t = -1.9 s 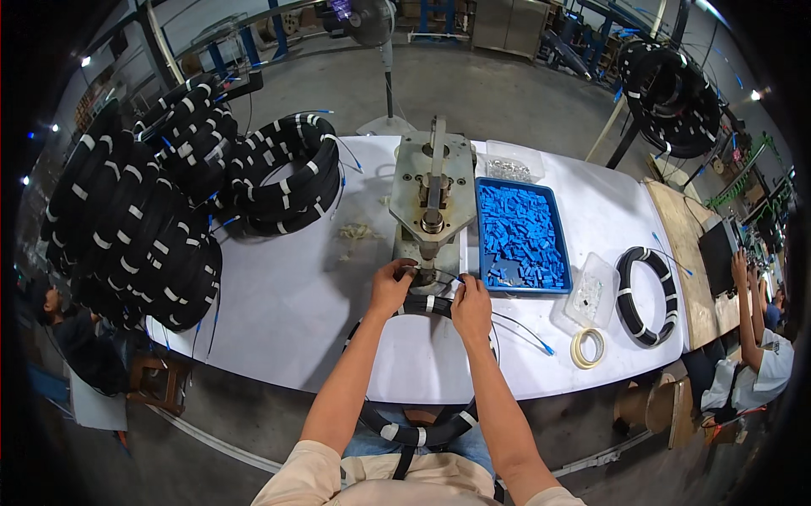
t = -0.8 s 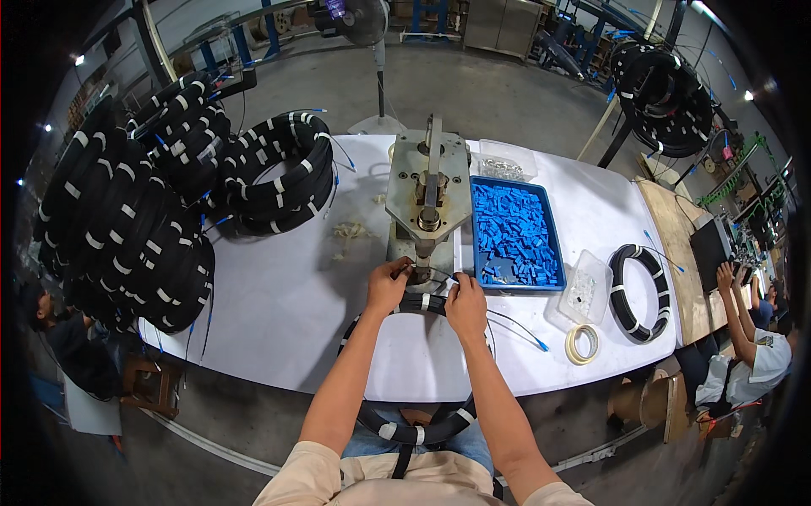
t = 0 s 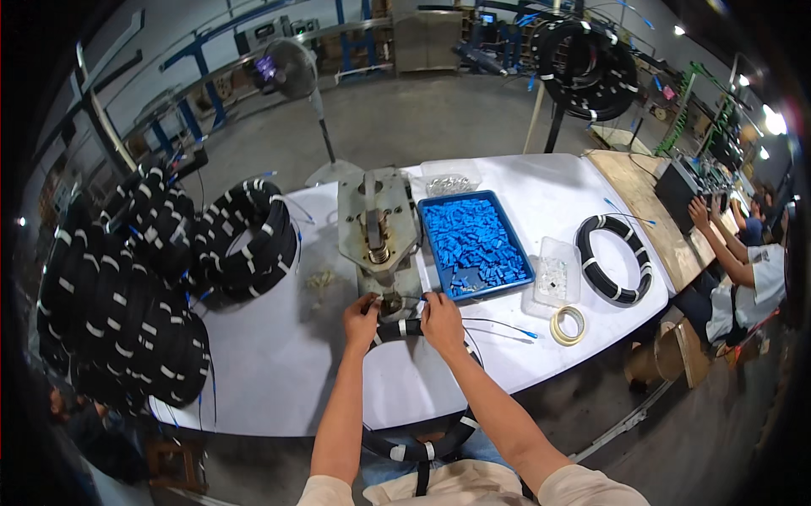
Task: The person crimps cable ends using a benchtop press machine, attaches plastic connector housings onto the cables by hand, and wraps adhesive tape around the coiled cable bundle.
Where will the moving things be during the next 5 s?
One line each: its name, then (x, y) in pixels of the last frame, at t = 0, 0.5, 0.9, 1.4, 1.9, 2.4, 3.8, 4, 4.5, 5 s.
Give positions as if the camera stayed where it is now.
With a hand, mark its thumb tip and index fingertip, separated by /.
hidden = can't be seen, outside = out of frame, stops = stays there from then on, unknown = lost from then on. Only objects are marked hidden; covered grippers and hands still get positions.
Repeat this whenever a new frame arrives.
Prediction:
black coiled cable with white tape bands: (403, 329) (405, 334) (418, 336) (450, 330) (449, 337) (444, 338) (452, 335) stops
left hand: (377, 302)/(378, 299) (382, 324)/(382, 323) (395, 314)/(396, 311) (456, 268)/(457, 258) (461, 290)/(460, 280) (449, 275)/(455, 268) (456, 278)/(461, 272) (454, 277)/(460, 274) stops
right hand: (427, 306)/(428, 297) (424, 315)/(429, 306) (437, 305)/(439, 300) (468, 284)/(467, 285) (468, 294)/(474, 290) (473, 287)/(477, 282) (472, 283)/(476, 274) (469, 283)/(475, 274) stops

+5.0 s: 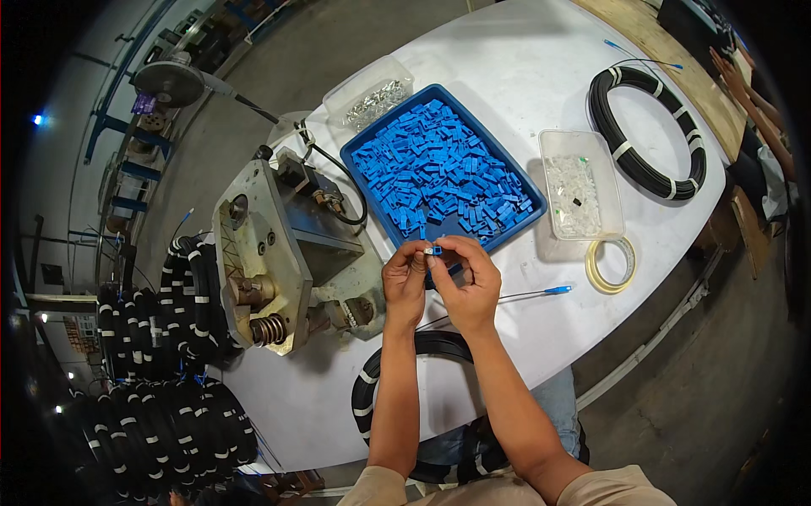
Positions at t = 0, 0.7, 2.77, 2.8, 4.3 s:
blue plastic connector housing: (437, 250) (425, 263) (429, 270) (429, 270) (435, 262)
left hand: (421, 253)/(429, 247) (417, 265)/(419, 250) (420, 269)/(424, 257) (420, 269)/(424, 257) (422, 260)/(427, 255)
right hand: (434, 259)/(441, 242) (424, 270)/(430, 255) (419, 274)/(430, 261) (419, 274)/(430, 262) (424, 270)/(437, 254)

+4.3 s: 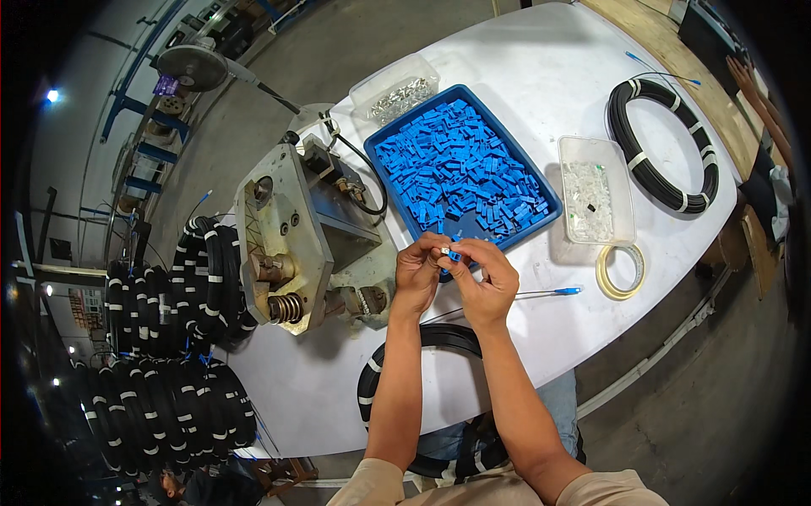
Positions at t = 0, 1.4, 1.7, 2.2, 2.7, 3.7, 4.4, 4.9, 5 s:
blue plastic connector housing: (452, 256) (463, 239) (463, 239) (465, 239) (460, 244) (462, 245) (454, 256) (446, 261) (444, 260)
right hand: (440, 262)/(455, 247) (456, 244)/(459, 233) (459, 240)/(460, 233) (459, 241)/(460, 236) (459, 245)/(460, 239) (460, 248)/(462, 226) (453, 256)/(458, 243) (444, 263)/(451, 251) (442, 264)/(448, 251)

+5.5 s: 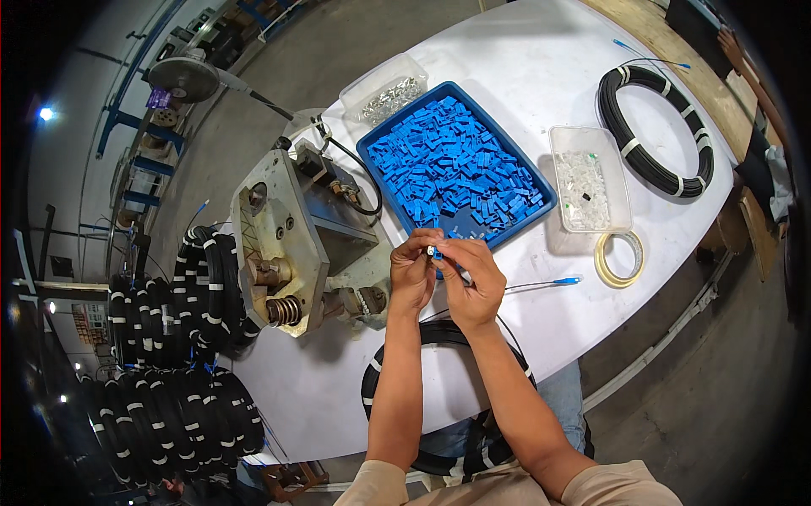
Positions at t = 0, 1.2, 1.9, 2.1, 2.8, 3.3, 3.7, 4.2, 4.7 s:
black coiled cable with white tape bands: (440, 331) (440, 332) (442, 333) (441, 332) (446, 332) (449, 333) (452, 332) stops
blue plastic connector housing: (437, 254) (451, 236) (453, 238) (453, 236) (462, 239) (464, 238) (467, 240) (459, 243) (458, 243)
left hand: (434, 250)/(432, 245) (443, 242)/(442, 238) (443, 245)/(440, 239) (443, 245)/(440, 237) (454, 247)/(451, 239) (458, 250)/(454, 241) (462, 249)/(459, 241) (454, 253)/(448, 243) (454, 253)/(447, 245)
right hand: (435, 260)/(442, 246) (450, 243)/(454, 231) (450, 242)/(454, 233) (451, 241)/(455, 232) (479, 228)/(477, 221) (474, 226)/(476, 232) (476, 226)/(478, 234) (475, 228)/(476, 228) (470, 230)/(469, 230)

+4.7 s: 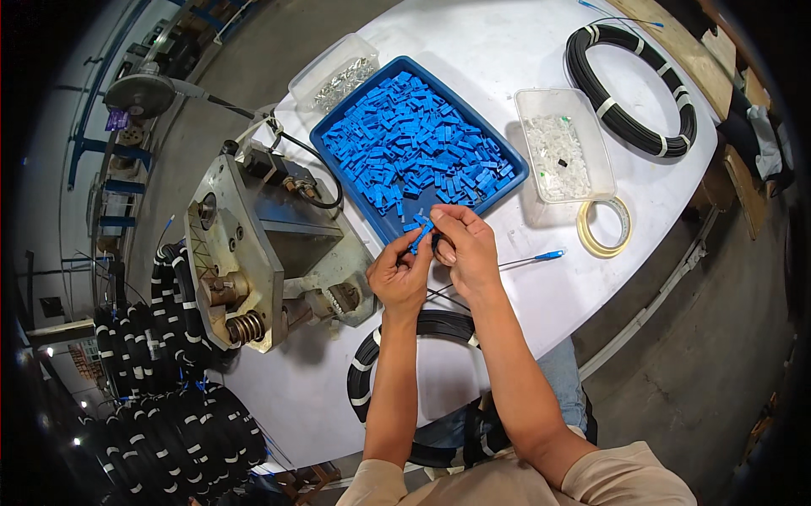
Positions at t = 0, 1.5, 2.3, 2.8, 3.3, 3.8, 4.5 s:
black coiled cable with white tape bands: (437, 323) (438, 321) (488, 332) (502, 330) (489, 332) (485, 330) (483, 332)
blue plastic connector housing: (427, 226) (428, 228) (534, 207) (528, 205) (515, 202) (517, 200) (511, 193)
left hand: (424, 237)/(416, 230) (428, 239)/(423, 237) (511, 224)/(510, 205) (521, 213)/(519, 203) (515, 208)/(511, 197) (518, 207)/(512, 195) (513, 202)/(510, 187)
right hand: (438, 211)/(437, 211) (434, 214)/(435, 210) (532, 210)/(537, 202) (554, 203)/(554, 190) (549, 199)/(547, 191) (544, 198)/(543, 192) (547, 183)/(550, 178)

